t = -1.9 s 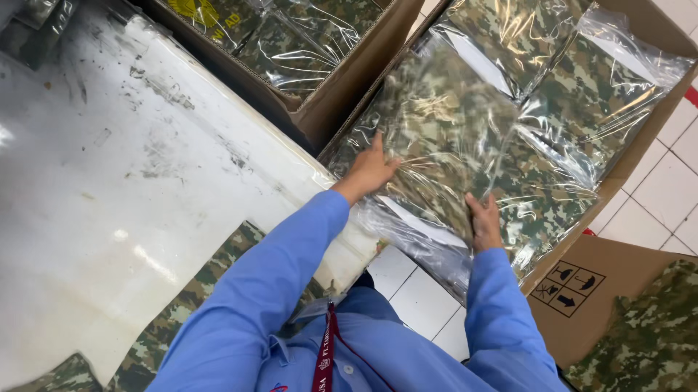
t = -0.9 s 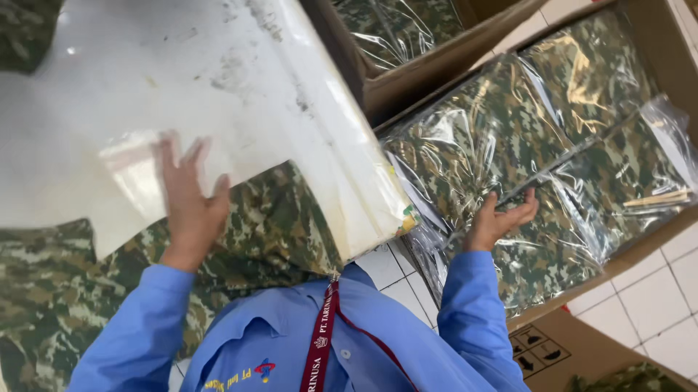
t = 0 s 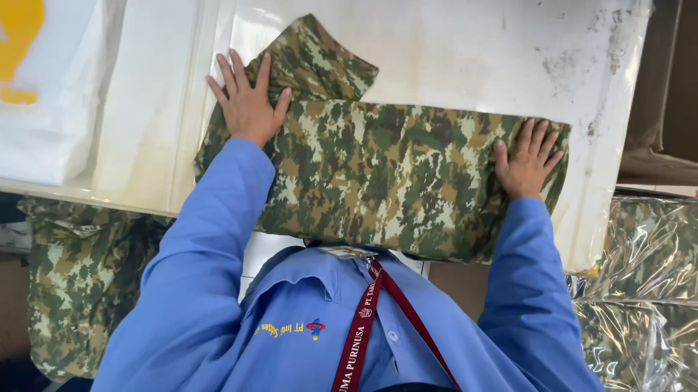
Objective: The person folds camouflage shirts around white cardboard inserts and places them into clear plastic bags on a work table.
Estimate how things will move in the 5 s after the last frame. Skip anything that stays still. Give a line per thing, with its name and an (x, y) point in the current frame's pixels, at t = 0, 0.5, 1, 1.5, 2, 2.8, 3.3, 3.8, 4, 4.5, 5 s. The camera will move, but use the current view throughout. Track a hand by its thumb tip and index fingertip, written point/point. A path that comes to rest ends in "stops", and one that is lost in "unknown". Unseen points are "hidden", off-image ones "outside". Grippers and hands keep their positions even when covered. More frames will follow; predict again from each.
camouflage shirt: (376, 174) (392, 125) (373, 111) (373, 121) (401, 119) (384, 116) stops
left hand: (291, 94)/(267, 60) outside (291, 154)/(266, 116) (232, 190)/(198, 164) (278, 62)/(246, 27) (266, 58)/(233, 24) stops
right hand: (499, 148)/(533, 127) (530, 59)/(556, 36) (467, 161)/(492, 135) (503, 200)/(538, 192) (509, 172)/(548, 165) outside outside outside outside outside outside

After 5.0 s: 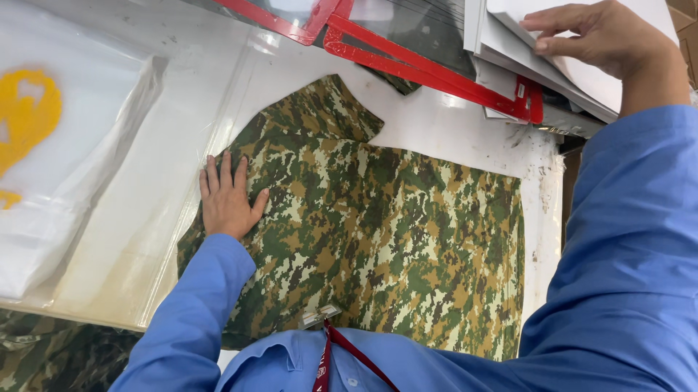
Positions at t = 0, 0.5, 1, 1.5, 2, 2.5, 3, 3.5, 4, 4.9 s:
camouflage shirt: (362, 240) (362, 240) (362, 240) (362, 240) (362, 240) (362, 240) (362, 240) (362, 240) (362, 240) (353, 169)
white cardboard insert: (589, 38) outside (355, 270) (321, 264) (296, 223) (294, 225) (294, 223) (292, 220) (285, 225) (287, 284)
left hand: (269, 195)/(243, 163) (267, 206)/(242, 167) (275, 286)/(277, 247) (290, 298)/(283, 284) (197, 331)/(177, 311) (200, 335)/(174, 314) (201, 337)/(173, 315) (202, 335)/(175, 316) (244, 256)/(228, 235) (274, 209)/(262, 176)
right hand: (541, 55)/(531, 34) outside (484, 301)/(496, 317) (395, 310)/(408, 295) (366, 231)/(372, 223) (360, 231)/(369, 225) (361, 231)/(370, 225) (360, 227)/(370, 224) (360, 227)/(368, 222) (323, 110)/(341, 99)

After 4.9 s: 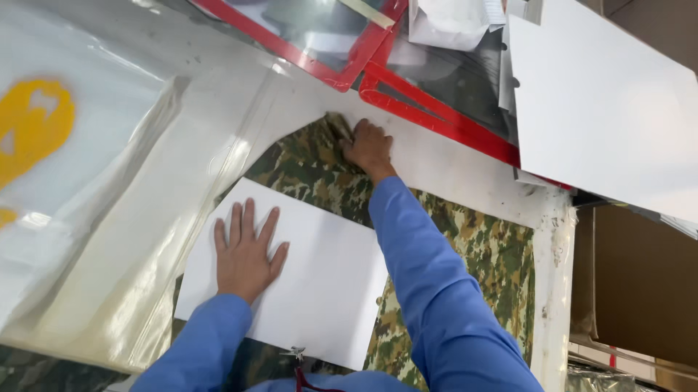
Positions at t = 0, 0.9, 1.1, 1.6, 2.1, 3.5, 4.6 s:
camouflage shirt: (365, 207) (410, 304) (411, 312) (405, 312) (402, 317) (394, 318) (403, 328)
left hand: (287, 252)/(278, 217) (259, 262)/(287, 234) (269, 261)/(267, 268) (259, 261)/(274, 264) (252, 284)/(276, 263) (289, 238)/(274, 204) (244, 303)/(200, 275)
right hand: (342, 149)/(361, 140) (296, 300)/(300, 300) (323, 329)/(313, 304) (513, 254)/(507, 236) (541, 361)/(536, 353) (523, 302)/(545, 296) (475, 378)/(499, 372)

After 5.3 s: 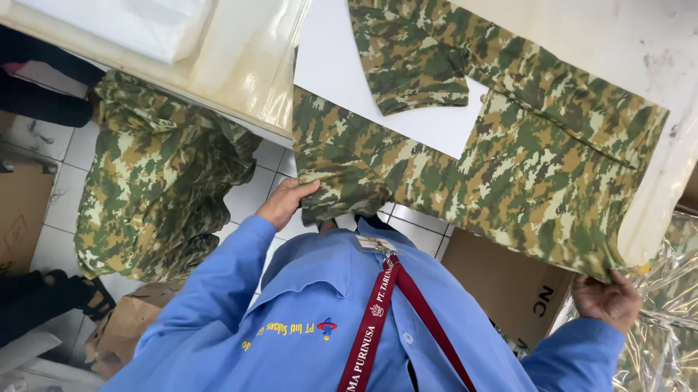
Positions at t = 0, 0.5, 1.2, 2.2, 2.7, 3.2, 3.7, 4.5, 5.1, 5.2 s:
camouflage shirt: (480, 142) (475, 111) (447, 96) (428, 99) (425, 101) (419, 103) (418, 105) (403, 81) (421, 103) (417, 100)
left hand: (321, 190)/(329, 189) (420, 68)/(427, 54) (372, 66)/outside (351, 34)/outside (350, 41)/(355, 32) (357, 52)/(356, 45) (351, 48)/(352, 45) (345, 34)/(337, 10) (344, 48)/(331, 18) (347, 48)/(330, 15)
right hand: (611, 279)/(615, 266) (629, 186)/(631, 189) (407, 28)/(405, 8) (368, 41)/(371, 38) (371, 44)/(369, 36) (367, 42)/(366, 41) (367, 38)/(367, 35) outside outside outside

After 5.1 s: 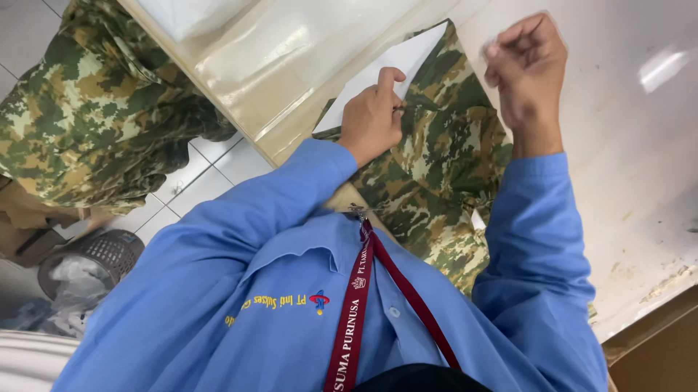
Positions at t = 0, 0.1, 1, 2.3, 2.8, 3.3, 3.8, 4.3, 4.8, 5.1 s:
camouflage shirt: (436, 191) (435, 185) (434, 188) (474, 219) (474, 219) (474, 219) (463, 212) (478, 212) (441, 181) (448, 152)
small clear plastic clip: (487, 51) (460, 95) (408, 101) (412, 113) (412, 113) (412, 113) (412, 113) (412, 113) hidden hidden
left hand: (396, 121)/(400, 87) (398, 123)/(401, 83) (396, 121)/(405, 53) (396, 132)/(397, 98) unknown
right hand: (487, 47)/(508, 47) (461, 99)/(483, 71) (417, 104)/(420, 113) (433, 219)/(450, 203) (435, 277)/(446, 268) (593, 351)/(599, 348) (599, 322)/(603, 327) (576, 338)/(615, 352) (509, 200)/(591, 151) (373, 108)/(420, 61)

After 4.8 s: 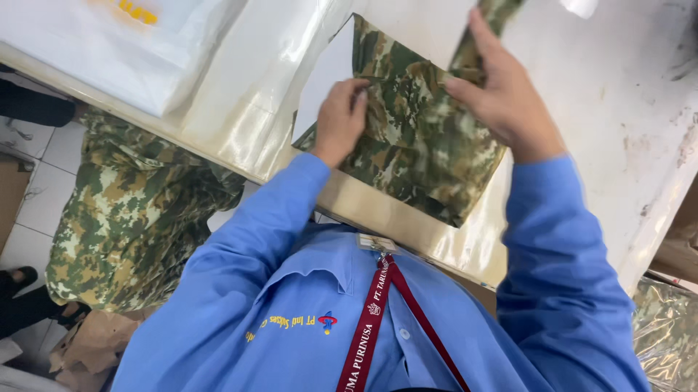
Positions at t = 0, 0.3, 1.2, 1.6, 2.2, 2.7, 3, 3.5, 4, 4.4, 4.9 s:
camouflage shirt: (409, 131) (405, 108) (454, 128) (465, 133) (472, 132) (473, 138) (478, 132) (479, 131) (479, 131) (479, 131) (471, 154)
left hand: (363, 101)/(369, 93) (298, 68)/(309, 74) (373, 151)/(374, 129) (390, 170)/(388, 154) (416, 174)/(408, 137) (405, 178)/(415, 171) (450, 186)/(455, 186) (498, 222)/(526, 207) (465, 248)/(496, 248) (427, 164)/(439, 153) (403, 186)/(409, 146)
right hand: (442, 89)/(479, 16) (310, 84)/(329, 34) (496, 179)/(492, 184) (487, 197)/(497, 194) (495, 215)/(495, 225) (485, 222)/(492, 233) (484, 225)/(491, 232) (549, 136)/(562, 127) (536, 85)/(581, 79) (477, 200)/(510, 178) (423, 190)/(427, 172)

